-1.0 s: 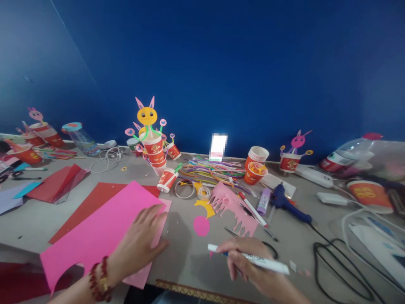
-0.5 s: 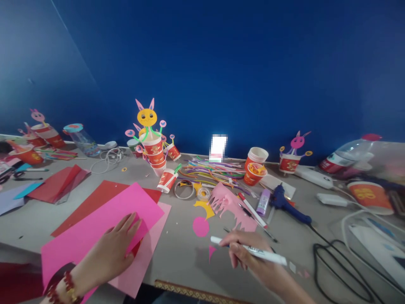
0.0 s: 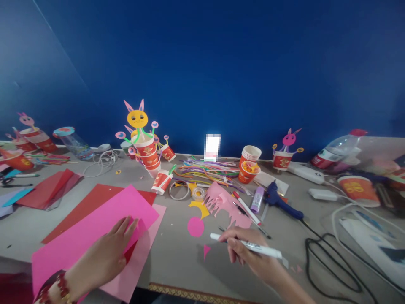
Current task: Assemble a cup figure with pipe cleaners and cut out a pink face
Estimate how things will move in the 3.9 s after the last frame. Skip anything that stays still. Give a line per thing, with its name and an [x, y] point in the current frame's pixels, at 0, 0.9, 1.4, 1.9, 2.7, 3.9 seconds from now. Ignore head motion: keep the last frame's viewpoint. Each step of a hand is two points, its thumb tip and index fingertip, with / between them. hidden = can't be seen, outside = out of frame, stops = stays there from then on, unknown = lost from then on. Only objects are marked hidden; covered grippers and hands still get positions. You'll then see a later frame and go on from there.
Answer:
bright pink paper sheet: [95, 239] hidden hidden [101, 187] hidden [112, 232]
white acrylic marker with blue tip: [247, 246] [242, 223] [244, 220] [249, 215] [241, 221] [239, 227]
right hand: [227, 236]/[219, 245] [228, 215]/[220, 215] [230, 211]/[223, 211] [234, 209]/[229, 208] [227, 214]/[220, 214] [226, 222]/[219, 222]

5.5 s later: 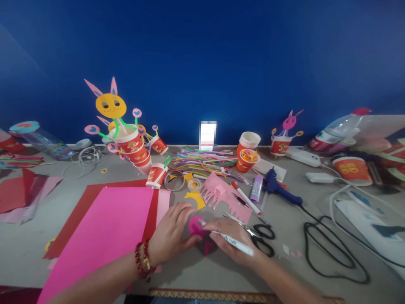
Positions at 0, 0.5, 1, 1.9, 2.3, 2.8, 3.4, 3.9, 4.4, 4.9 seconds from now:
white acrylic marker with blue tip: [228, 238] [229, 246] [284, 218] [218, 219] [217, 221] [216, 221] stops
left hand: [201, 233]/[199, 214] [212, 266]/[209, 270] [179, 262]/[177, 257] [197, 261]/[191, 249] stops
right hand: [212, 232]/[202, 231] [214, 242]/[209, 264] [278, 201]/[248, 206] [205, 216]/[205, 220] [204, 217]/[204, 222] stops

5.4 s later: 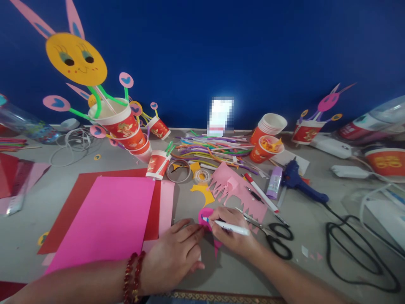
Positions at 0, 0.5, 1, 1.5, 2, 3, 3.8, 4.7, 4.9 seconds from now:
white acrylic marker with blue tip: [227, 226] [228, 226] [230, 224] [230, 223] [229, 222] [238, 219] [238, 221] stops
right hand: [214, 220]/[214, 227] [215, 220]/[216, 228] [217, 219]/[218, 227] [217, 216]/[218, 225] [216, 216]/[217, 224] [223, 213]/[223, 223] stops

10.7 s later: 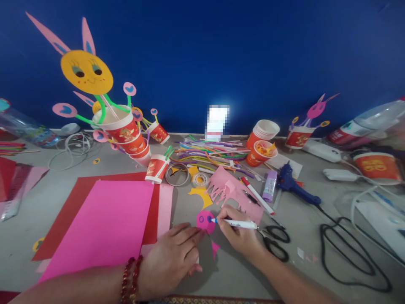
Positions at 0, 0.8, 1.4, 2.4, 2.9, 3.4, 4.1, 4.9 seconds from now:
white acrylic marker with blue tip: [234, 223] [231, 222] [225, 226] stops
right hand: [221, 217]/[223, 227] [216, 217]/[216, 223] [211, 220]/[212, 227] stops

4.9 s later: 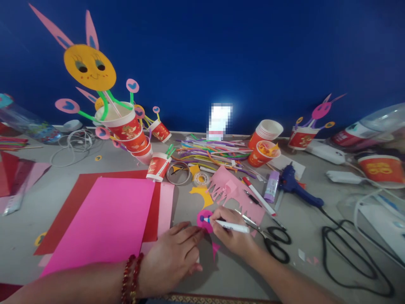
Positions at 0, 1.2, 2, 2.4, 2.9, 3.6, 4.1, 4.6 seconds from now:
white acrylic marker with blue tip: [227, 225] [237, 218] [253, 250] [260, 247] [288, 249] [273, 228] [263, 228] [281, 228]
left hand: [204, 267]/[196, 253] [204, 263]/[198, 255] [221, 257]/[216, 250] [246, 273]/[225, 257] [282, 277]/[240, 243] [267, 251]/[237, 229] [258, 257]/[226, 229] [269, 241]/[238, 223]
right hand: [214, 220]/[215, 227] [221, 210]/[221, 218] [232, 246]/[233, 252] [249, 239]/[243, 256] unknown

